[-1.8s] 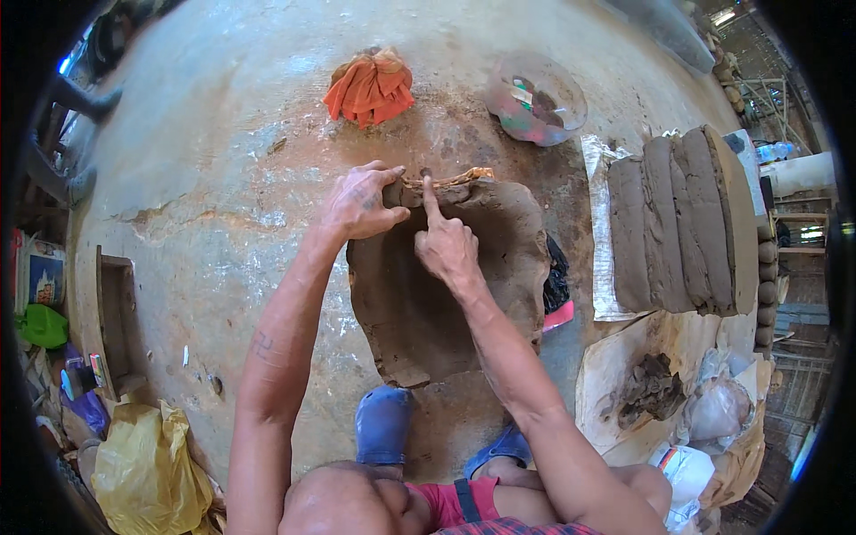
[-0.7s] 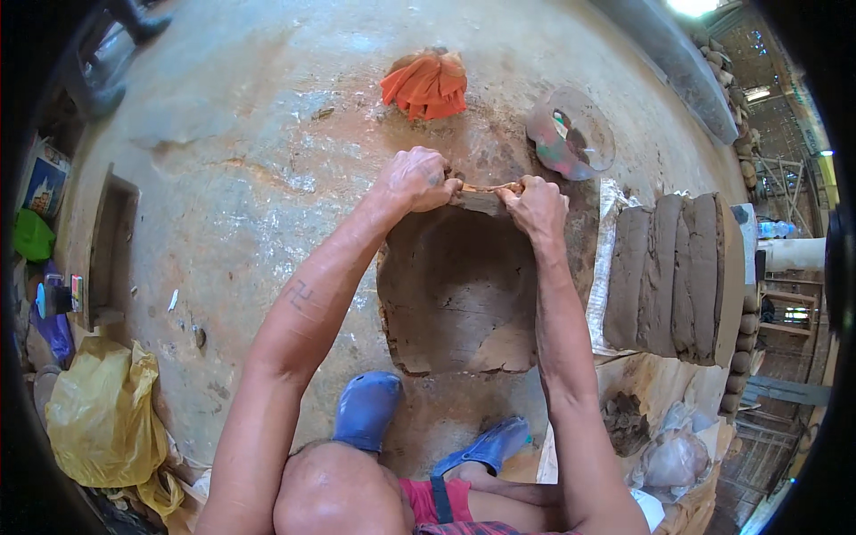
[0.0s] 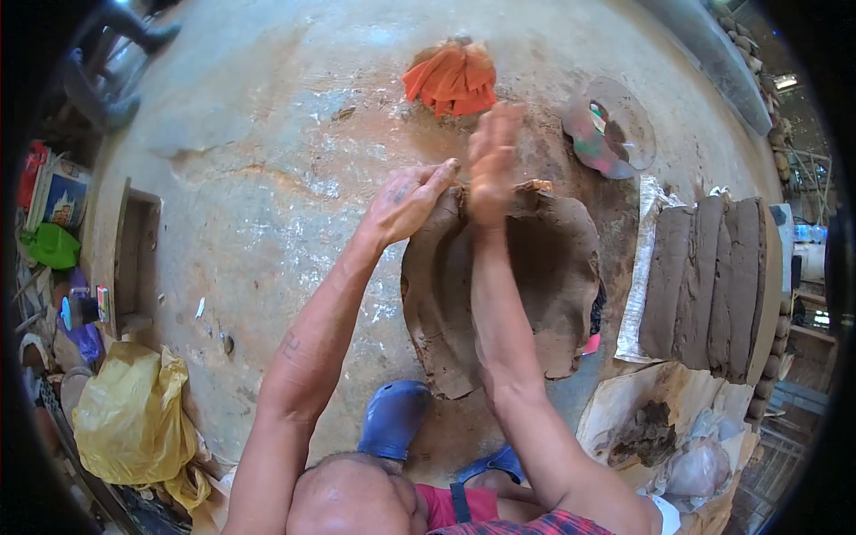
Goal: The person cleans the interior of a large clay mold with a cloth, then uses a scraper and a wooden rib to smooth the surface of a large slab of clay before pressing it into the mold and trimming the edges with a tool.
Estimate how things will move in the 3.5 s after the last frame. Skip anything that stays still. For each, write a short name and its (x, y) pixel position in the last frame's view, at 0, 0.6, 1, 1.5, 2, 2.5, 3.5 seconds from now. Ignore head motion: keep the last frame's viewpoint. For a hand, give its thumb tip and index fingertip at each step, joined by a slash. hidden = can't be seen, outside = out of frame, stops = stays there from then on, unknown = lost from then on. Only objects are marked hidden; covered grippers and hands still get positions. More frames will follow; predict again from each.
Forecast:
clay-lined mold: (506, 284) (478, 293) (487, 281) (451, 272) (419, 252) (430, 245) (460, 282)
black plastic bag: (598, 308) (598, 308) (598, 308) (642, 281) (629, 296) stops
teal plastic scraper: hidden (559, 444) (559, 444) (559, 444) (559, 444) (550, 439) (578, 392)
left hand: (451, 164)/(443, 182) (393, 176)/(405, 179) (354, 225)/(376, 196) (341, 188)/(384, 174) (397, 124)/(424, 132) (422, 128)/(446, 137) (387, 154)/(420, 156)
right hand: (534, 153)/(542, 110) (526, 199)/(539, 161) (592, 314)/(619, 301) (622, 288)/(645, 274) (599, 378)/(602, 378) (531, 460)/(541, 440) (581, 407)/(582, 398)

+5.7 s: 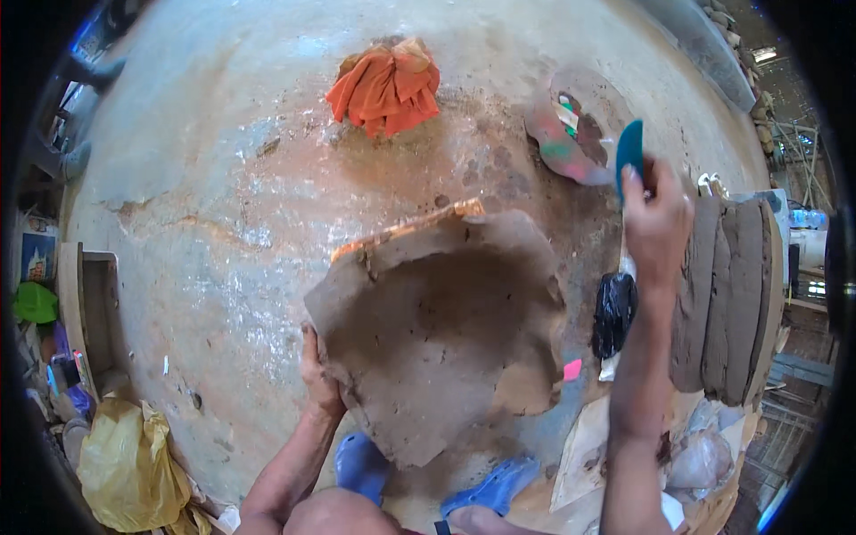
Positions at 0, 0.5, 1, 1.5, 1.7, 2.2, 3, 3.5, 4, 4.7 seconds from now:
clay-lined mold: (439, 328) (461, 327) (443, 330) (446, 326) (451, 333) (457, 330) (464, 329) (469, 339) (488, 355) (490, 358)
teal plastic scraper: (629, 155) (486, 270) (425, 304) (368, 329) (420, 288) (421, 435) (428, 429) (437, 364) (486, 312) (516, 302)
left hand: (304, 319)/(348, 302) (350, 304)/(369, 276) (313, 302)/(366, 280) (308, 299)/(364, 282) (316, 285)/(375, 264) (321, 264)/(380, 251) (351, 287)/(370, 255) (381, 288)/(392, 254) (430, 285)/(439, 252) (451, 287)/(442, 253)
right hand: (629, 173)/(631, 160) (496, 278)/(498, 262) (439, 308)/(441, 295) (386, 331)/(375, 318) (429, 288)/(424, 268) (451, 417)/(431, 408) (464, 419)/(445, 407) (475, 365)/(464, 349) (514, 314)/(510, 305) (543, 302)/(539, 283)

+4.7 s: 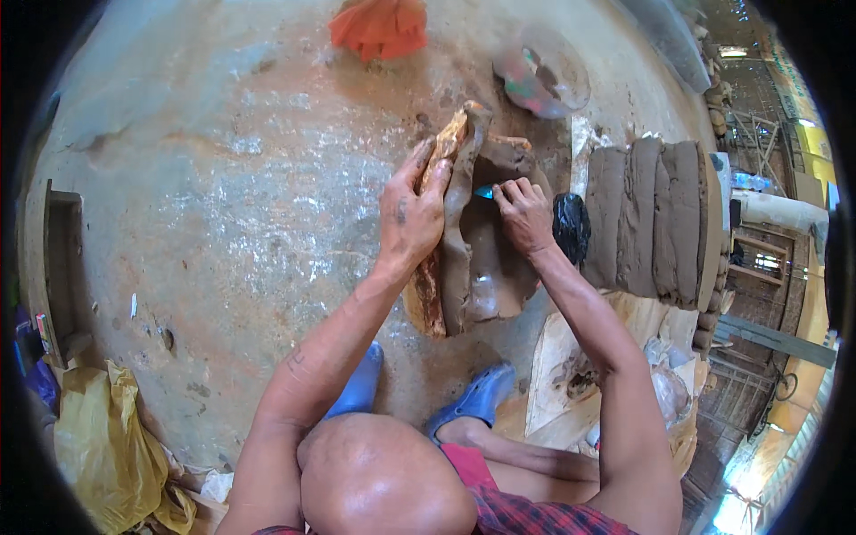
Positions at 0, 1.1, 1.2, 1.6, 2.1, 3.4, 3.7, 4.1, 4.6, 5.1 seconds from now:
clay-lined mold: (475, 227) (479, 230) (478, 230) (463, 230) (431, 228) (425, 229) (431, 226) (433, 231) (431, 229) (438, 227)
teal plastic scraper: (486, 193) (462, 299) (462, 312) (445, 288) (484, 170) (405, 331) (472, 250) (453, 118) (432, 157) (392, 209)
left hand: (442, 162)/(428, 141) (431, 176)/(424, 154) (429, 176)/(424, 156) (393, 192)/(389, 171) (344, 212)/(351, 191) (333, 187)/(353, 180) (343, 158)/(361, 153) (412, 139)/(390, 99) (406, 146)/(398, 115) (399, 138)/(392, 99)
right hand: (503, 204)/(498, 188) (482, 309)/(477, 303) (484, 320)/(479, 312) (453, 305)/(455, 298) (484, 184)/(492, 173) (430, 332)/(415, 327) (468, 261)/(476, 263) (459, 125)/(456, 116) (437, 154)/(428, 149) (402, 212)/(394, 202)

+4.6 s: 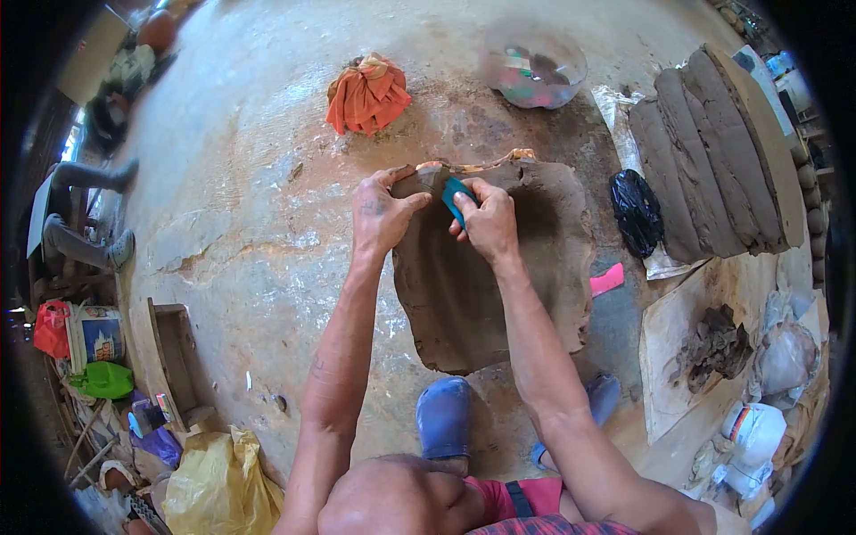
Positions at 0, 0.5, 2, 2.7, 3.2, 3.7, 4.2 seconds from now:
teal plastic scraper: (456, 199) (435, 259) (469, 338) (454, 323) (477, 335) (460, 340) (479, 313)
long tapered clay strip: hidden (405, 212) (386, 284) (356, 341) (345, 363) (343, 363) (333, 369)
left hand: (427, 200)/(412, 174) (409, 198)/(391, 167) (370, 240)/(336, 203) (295, 341)/(246, 296) (304, 386)/(239, 320) (295, 381)/(226, 315) (276, 392)/(209, 319)
right hand: (458, 195)/(451, 193) (443, 260)/(436, 252) (472, 338)/(473, 333) (468, 322)/(475, 318) (490, 332)/(495, 329) (468, 337)/(478, 334) (490, 319)/(496, 319)

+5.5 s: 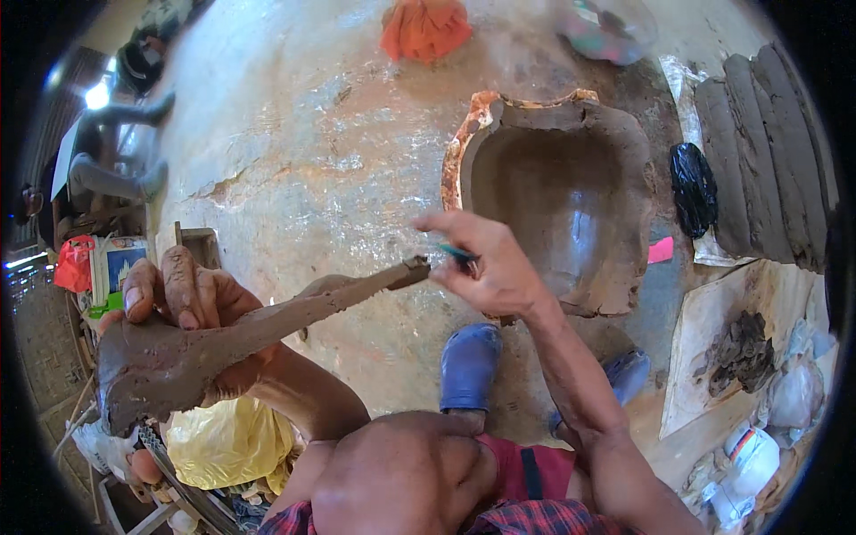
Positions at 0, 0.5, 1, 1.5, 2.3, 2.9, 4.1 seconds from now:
teal plastic scraper: (456, 253) (454, 267) (451, 274) (508, 214) (658, 269) (727, 304) hidden
long tapered clay strip: (247, 334) (284, 281) (289, 268) (256, 287) (316, 254) (327, 392) (489, 161)
left hand: (189, 404)/(110, 312) (165, 347)/(130, 266) (186, 287)/(154, 233) (168, 298)/(144, 258) (168, 226)/(184, 180) (289, 395)/(164, 272) (447, 59)/(410, 25)
right hand: (447, 259)/(433, 228) (468, 274)/(432, 257) (444, 285)/(445, 275) (479, 225)/(469, 203) (787, 374)/(789, 376) (714, 314)/(726, 290) (566, 404)/(587, 389)

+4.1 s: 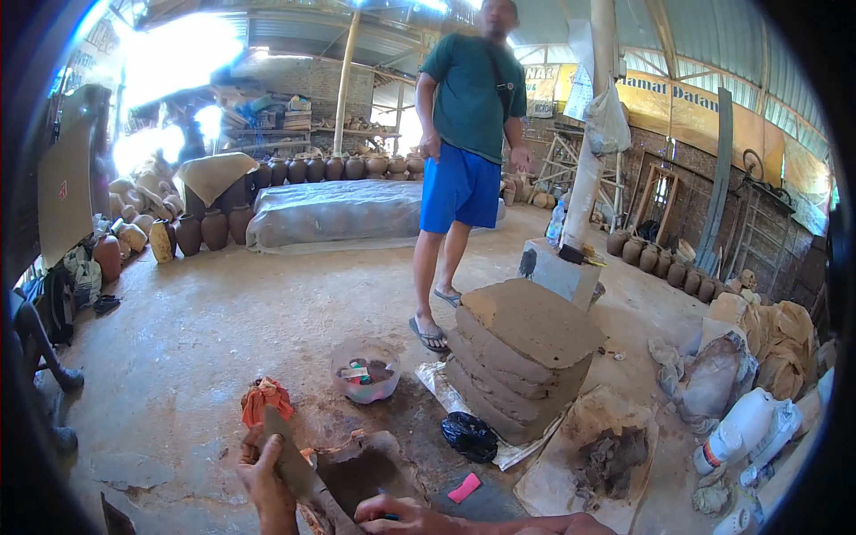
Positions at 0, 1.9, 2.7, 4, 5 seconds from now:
clay-lined mold: (364, 481) (363, 513) (366, 516) (366, 523) (380, 519)
teal plastic scraper: hidden hidden (476, 446) (397, 469) (302, 522)
wide clay strip: hidden hidden hidden (383, 452) (316, 435)
left hand: (276, 440)/(261, 426) (295, 479)/(307, 477) outside (380, 455)/(373, 442) (335, 406)/(335, 398)
right hand: outside/(367, 532) (671, 425)/(686, 406) (493, 447)/(485, 440) (399, 462)/(394, 467) (304, 519)/(306, 526)

